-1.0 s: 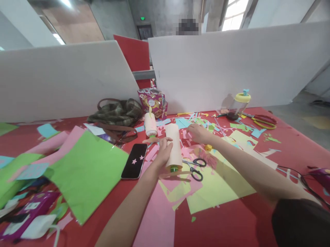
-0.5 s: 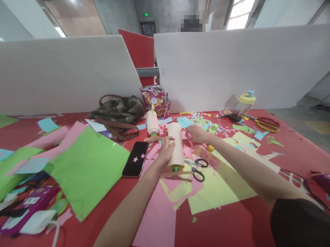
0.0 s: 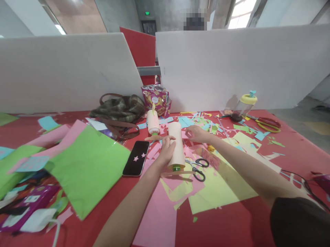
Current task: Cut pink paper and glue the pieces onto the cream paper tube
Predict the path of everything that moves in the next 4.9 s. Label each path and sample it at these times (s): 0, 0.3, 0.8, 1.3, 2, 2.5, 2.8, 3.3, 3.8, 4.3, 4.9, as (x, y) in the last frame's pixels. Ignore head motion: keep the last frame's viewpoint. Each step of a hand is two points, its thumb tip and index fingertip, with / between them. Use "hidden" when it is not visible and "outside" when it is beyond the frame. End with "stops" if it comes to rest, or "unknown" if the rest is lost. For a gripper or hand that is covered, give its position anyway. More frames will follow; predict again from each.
cream paper tube: (176, 145) (176, 146) (176, 146) (177, 146) (178, 144) (183, 137) stops
left hand: (174, 143)/(175, 141) (174, 143)/(175, 141) (174, 143)/(175, 141) (174, 143)/(175, 141) (176, 142)/(177, 140) (181, 135)/(182, 133) unknown
right hand: (190, 138)/(186, 136) (185, 140)/(184, 132) (185, 140)/(183, 133) (184, 140)/(182, 134) (186, 161)/(183, 150) (189, 149)/(187, 143) (193, 150)/(191, 145) (195, 180)/(190, 177) (181, 227)/(169, 209) (184, 209)/(178, 201) (180, 230)/(173, 217)

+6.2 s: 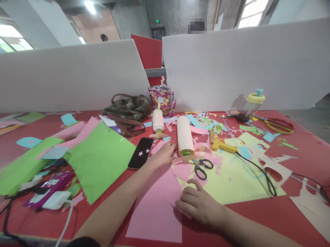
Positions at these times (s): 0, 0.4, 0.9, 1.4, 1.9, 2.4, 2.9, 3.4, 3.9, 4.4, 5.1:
rounded pink paper strip: (173, 199) (178, 191) (180, 189) (190, 169) (191, 171) (191, 171) (192, 172) (190, 169) (190, 169) (190, 170) (190, 175)
rounded pink paper strip: hidden hidden (170, 153) (179, 149) (192, 161) hidden hidden hidden hidden hidden hidden
left hand: (175, 156)/(177, 153) (174, 156)/(174, 152) (163, 147)/(164, 149) (167, 161)/(171, 161) (176, 171)/(182, 167) (178, 171)/(180, 164) (180, 173)/(177, 167) (179, 171)/(176, 168) (179, 171)/(176, 169) (178, 171)/(176, 170) (179, 182)/(183, 177)
right hand: (183, 208)/(178, 207) (193, 197)/(184, 194) (197, 186)/(193, 189) (203, 168)/(200, 171) (204, 165)/(199, 160) (204, 166)/(200, 164) (202, 168)/(201, 167) (199, 166)/(207, 170) (199, 166)/(204, 158) (199, 167)/(203, 159) (200, 166)/(200, 162)

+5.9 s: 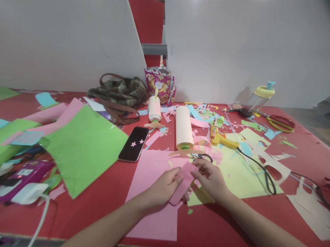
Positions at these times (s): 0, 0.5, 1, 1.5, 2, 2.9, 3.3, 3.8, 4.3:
rounded pink paper strip: (183, 183) (182, 185) (192, 169) (188, 178) (181, 184) (184, 181) (184, 181) (183, 182) (182, 186)
rounded pink paper strip: hidden hidden (175, 169) (174, 173) (176, 181) hidden hidden hidden hidden
left hand: (187, 173)/(189, 181) (188, 175)/(192, 179) (179, 166)/(183, 173) (177, 166)/(181, 166) (182, 168)/(192, 193) (187, 176)/(189, 179) stops
right hand: (193, 171)/(192, 166) (194, 169)/(193, 167) (208, 159)/(205, 158) (197, 172)/(193, 167) (197, 167)/(197, 174) (195, 168)/(192, 167) stops

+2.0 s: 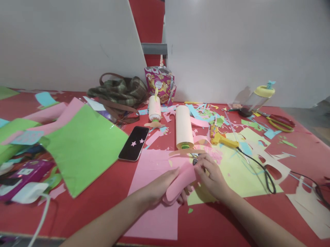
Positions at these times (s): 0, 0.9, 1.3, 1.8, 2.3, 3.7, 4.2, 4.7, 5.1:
rounded pink paper strip: (181, 183) (184, 180) (184, 180) (183, 181) (182, 185) (182, 189) (182, 188) (181, 193) (183, 189)
left hand: (183, 168)/(192, 192) (187, 175)/(189, 178) (188, 174)/(189, 178) (187, 174)/(189, 178) (186, 176)/(190, 180) (187, 172)/(191, 181) (188, 174)/(191, 185) (188, 172)/(189, 183) (188, 173)/(194, 183)
right hand: (197, 167)/(197, 173) (195, 168)/(192, 166) (195, 168)/(193, 166) (195, 167)/(193, 166) (194, 168)/(191, 167) (192, 172)/(190, 169) (192, 172)/(191, 168) (195, 172)/(194, 175) (192, 171)/(194, 170)

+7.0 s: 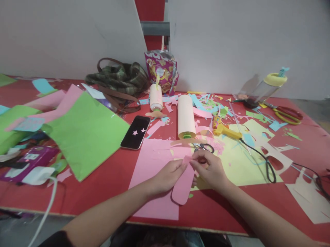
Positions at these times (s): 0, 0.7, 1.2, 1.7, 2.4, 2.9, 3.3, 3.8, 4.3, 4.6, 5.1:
left hand: (191, 162)/(197, 173) (188, 159)/(194, 165) (189, 162)/(193, 172) (189, 164)/(191, 175) (189, 165)/(193, 175) (188, 164)/(191, 176) (189, 163)/(195, 173) (190, 163)/(199, 174) (189, 163)/(197, 173) stops
right hand: (193, 161)/(194, 161) (196, 160)/(192, 154) (193, 164)/(191, 158) (192, 167)/(189, 160) (193, 161)/(193, 162) (194, 163)/(194, 164) (191, 164)/(193, 157) (192, 161)/(192, 161) (190, 164)/(188, 162) (190, 164)/(189, 162) (193, 162)/(194, 161)

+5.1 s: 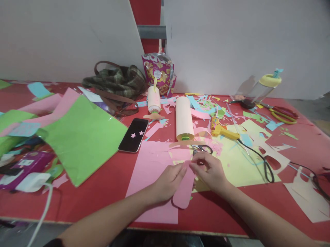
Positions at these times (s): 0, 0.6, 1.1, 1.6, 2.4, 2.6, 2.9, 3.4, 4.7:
rounded pink paper strip: (185, 186) (191, 190) (194, 193) (195, 194) (194, 193) (195, 194) (195, 196) (195, 198) (193, 191)
left hand: (189, 167)/(193, 175) (186, 175)/(186, 178) (190, 192)/(191, 189) (188, 191)/(191, 189) (188, 189)/(190, 188) (188, 188)/(190, 189) (188, 188)/(189, 191) (190, 189)/(192, 189) (187, 186)/(189, 181)
right hand: (192, 164)/(192, 163) (189, 167)/(187, 168) (189, 167)/(188, 172) (190, 167)/(188, 171) (192, 169)/(187, 169) (192, 170)/(188, 170) (192, 170)/(187, 170) (192, 170)/(188, 169) (191, 166)/(190, 165)

